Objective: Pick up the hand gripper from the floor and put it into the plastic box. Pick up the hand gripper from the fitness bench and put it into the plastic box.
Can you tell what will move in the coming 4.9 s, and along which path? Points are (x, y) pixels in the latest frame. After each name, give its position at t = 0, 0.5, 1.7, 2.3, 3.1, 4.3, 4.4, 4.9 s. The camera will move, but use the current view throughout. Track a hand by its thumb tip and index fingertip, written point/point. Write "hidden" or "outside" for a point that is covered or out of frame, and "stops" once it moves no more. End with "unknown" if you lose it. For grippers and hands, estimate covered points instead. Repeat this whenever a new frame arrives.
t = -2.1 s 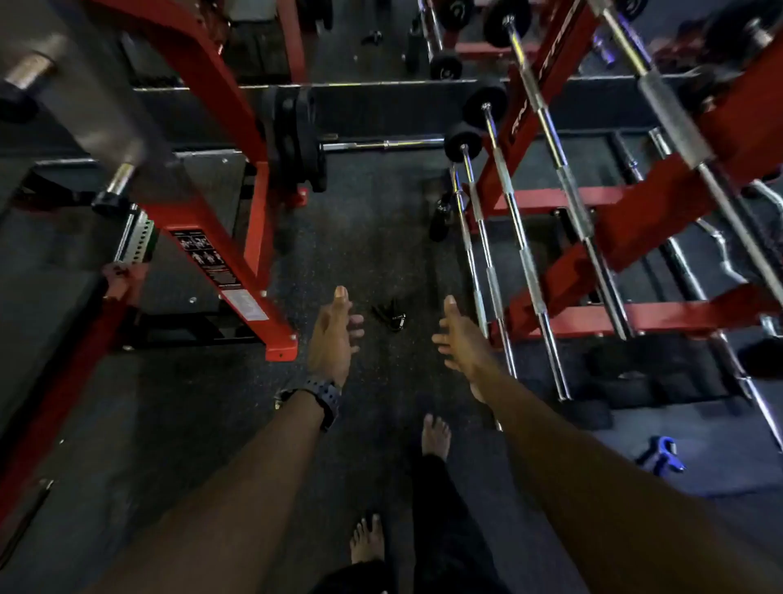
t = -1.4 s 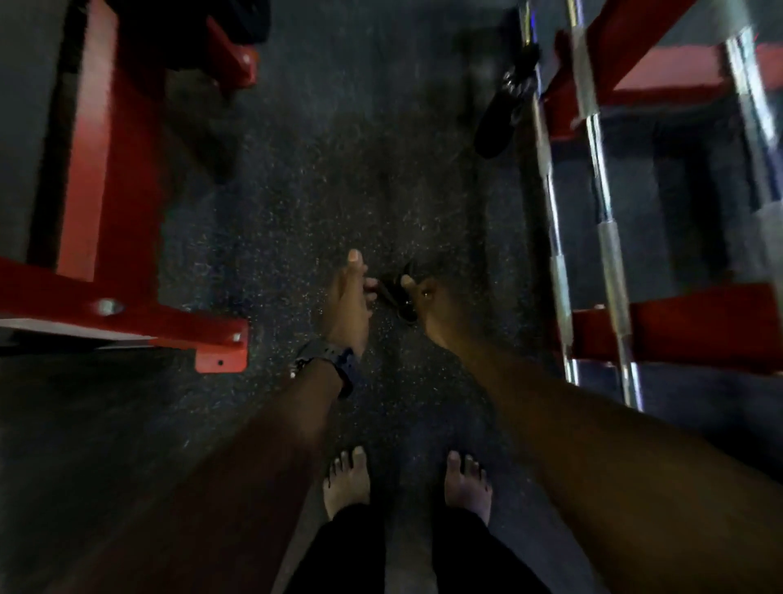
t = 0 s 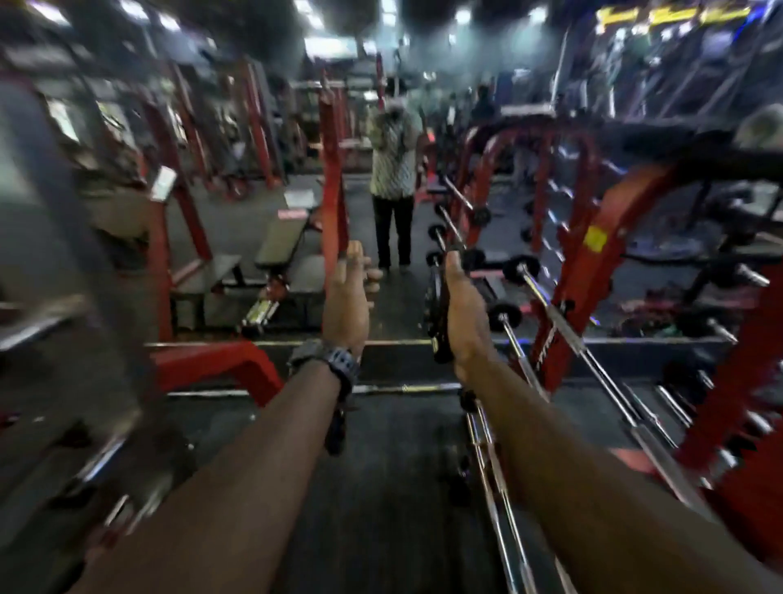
black hand gripper: (440, 312) (174, 297) hidden hidden hidden hidden hidden hidden
left hand: (352, 243)/(374, 261) outside unknown
right hand: (446, 250)/(418, 283) (117, 186)/(134, 247) unknown

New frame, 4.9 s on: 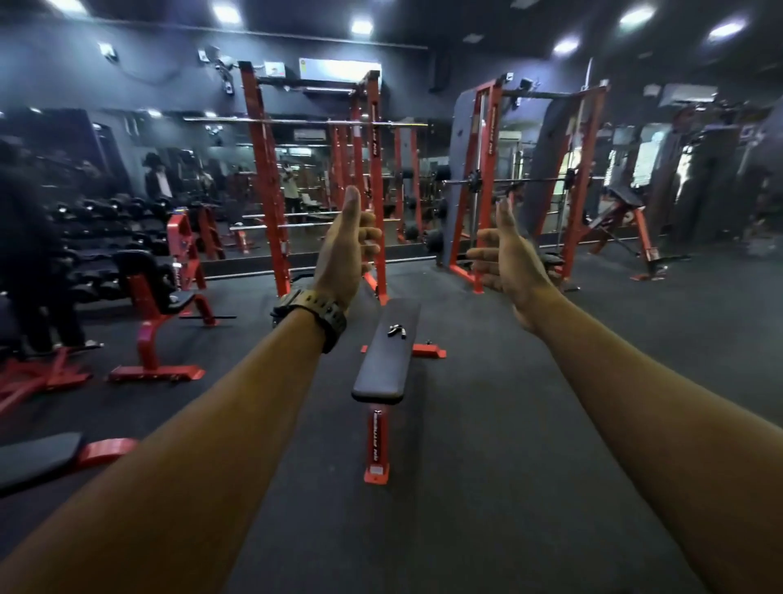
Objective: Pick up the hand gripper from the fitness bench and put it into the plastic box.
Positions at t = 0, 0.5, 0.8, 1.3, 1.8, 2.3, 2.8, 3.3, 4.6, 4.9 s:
black and grey hand gripper: (396, 331) (396, 331) (396, 331) (396, 331) (396, 331) (396, 331) (396, 331) (401, 328) (402, 296) (406, 264)
left hand: (352, 194)/(381, 223) (302, 223)/(336, 245) (292, 278)/(322, 296) (317, 269)/(339, 282) (331, 250)/(344, 262) (346, 249)/(356, 262) (372, 263)/(377, 274) (399, 307)/(395, 312) (401, 274)/(402, 281) (402, 246)/(405, 251)
right hand: (502, 205)/(471, 237) (439, 245)/(419, 272) (420, 301)/(406, 328) (400, 289)/(392, 310) (391, 263)/(386, 281) (388, 261)/(384, 275) (398, 272)/(394, 284) (409, 293)/(406, 305) (410, 271)/(406, 281) (418, 245)/(414, 255)

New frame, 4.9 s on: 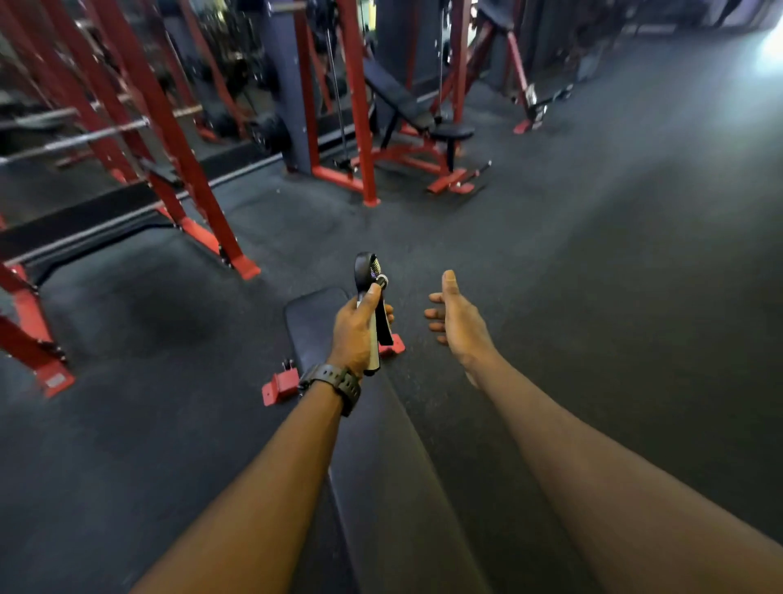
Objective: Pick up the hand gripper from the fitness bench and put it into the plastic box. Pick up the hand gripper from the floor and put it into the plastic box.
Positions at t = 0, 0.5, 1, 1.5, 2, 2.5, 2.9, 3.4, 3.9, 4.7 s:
black and grey hand gripper: (374, 306) (532, 83) hidden hidden hidden hidden hidden hidden hidden hidden
left hand: (379, 283)/(391, 295) outside/(588, 65) unknown
right hand: (451, 268)/(427, 294) outside/(721, 64) unknown

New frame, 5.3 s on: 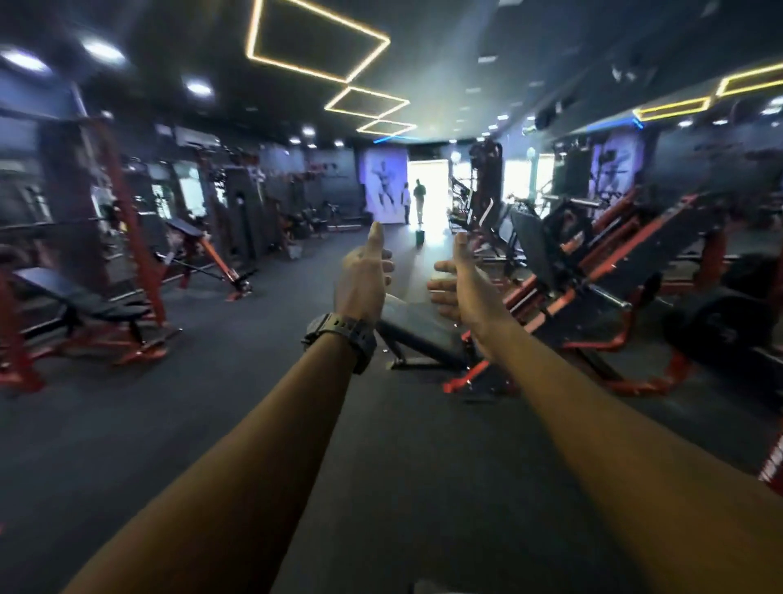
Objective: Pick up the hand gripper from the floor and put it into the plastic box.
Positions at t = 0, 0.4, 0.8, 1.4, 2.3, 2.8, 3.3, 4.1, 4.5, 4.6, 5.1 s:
left hand: (374, 225)/(395, 258) (109, 257)/(174, 306) unknown
right hand: (460, 238)/(431, 270) (268, 270)/(242, 312) unknown

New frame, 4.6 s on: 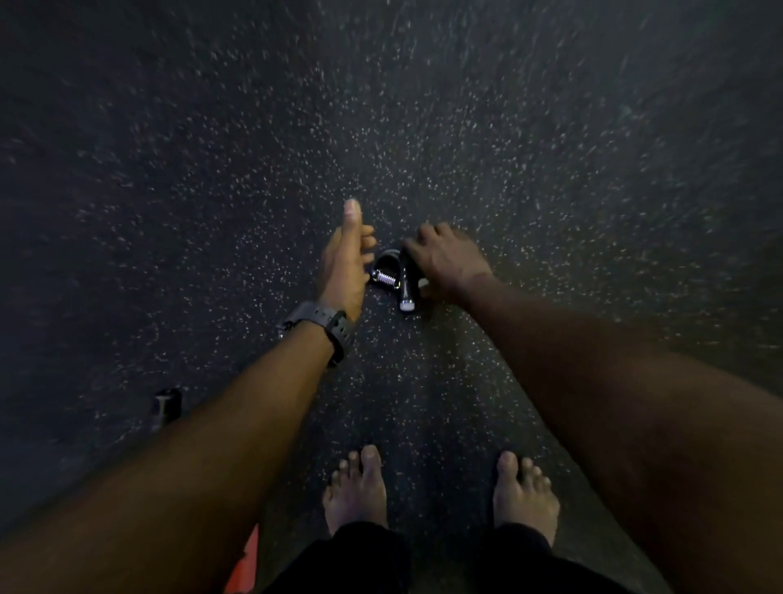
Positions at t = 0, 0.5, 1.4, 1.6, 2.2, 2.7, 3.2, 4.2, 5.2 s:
black and grey hand gripper: (404, 276) outside hidden hidden hidden hidden hidden hidden hidden

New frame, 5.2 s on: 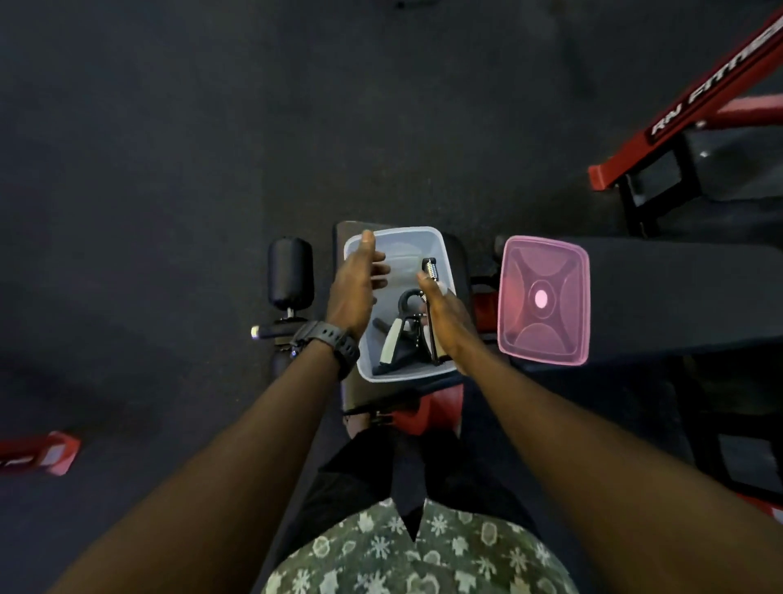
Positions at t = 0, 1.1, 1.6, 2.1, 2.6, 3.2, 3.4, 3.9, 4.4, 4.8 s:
black and grey hand gripper: (432, 306) (414, 319) (418, 319) (418, 319) (410, 321) (382, 272) (380, 280) (382, 279) (391, 279) (393, 283)
left hand: (369, 232)/(392, 257) (422, 296)/(414, 300) (406, 305)/(409, 303) (415, 316)/(411, 300) (405, 303)/(407, 293) (380, 283)/(375, 283) (378, 295)/(373, 292) (370, 288)/(376, 291) (369, 251)/(384, 272) (361, 279)/(389, 294)
right hand: (415, 270)/(407, 293) (398, 326)/(409, 313) (428, 333)/(438, 341) (433, 340)/(435, 338) (432, 341)/(429, 339) (400, 251)/(396, 246) (395, 259)/(393, 253) (400, 265)/(395, 258) (414, 257)/(414, 282) (439, 269)/(422, 297)

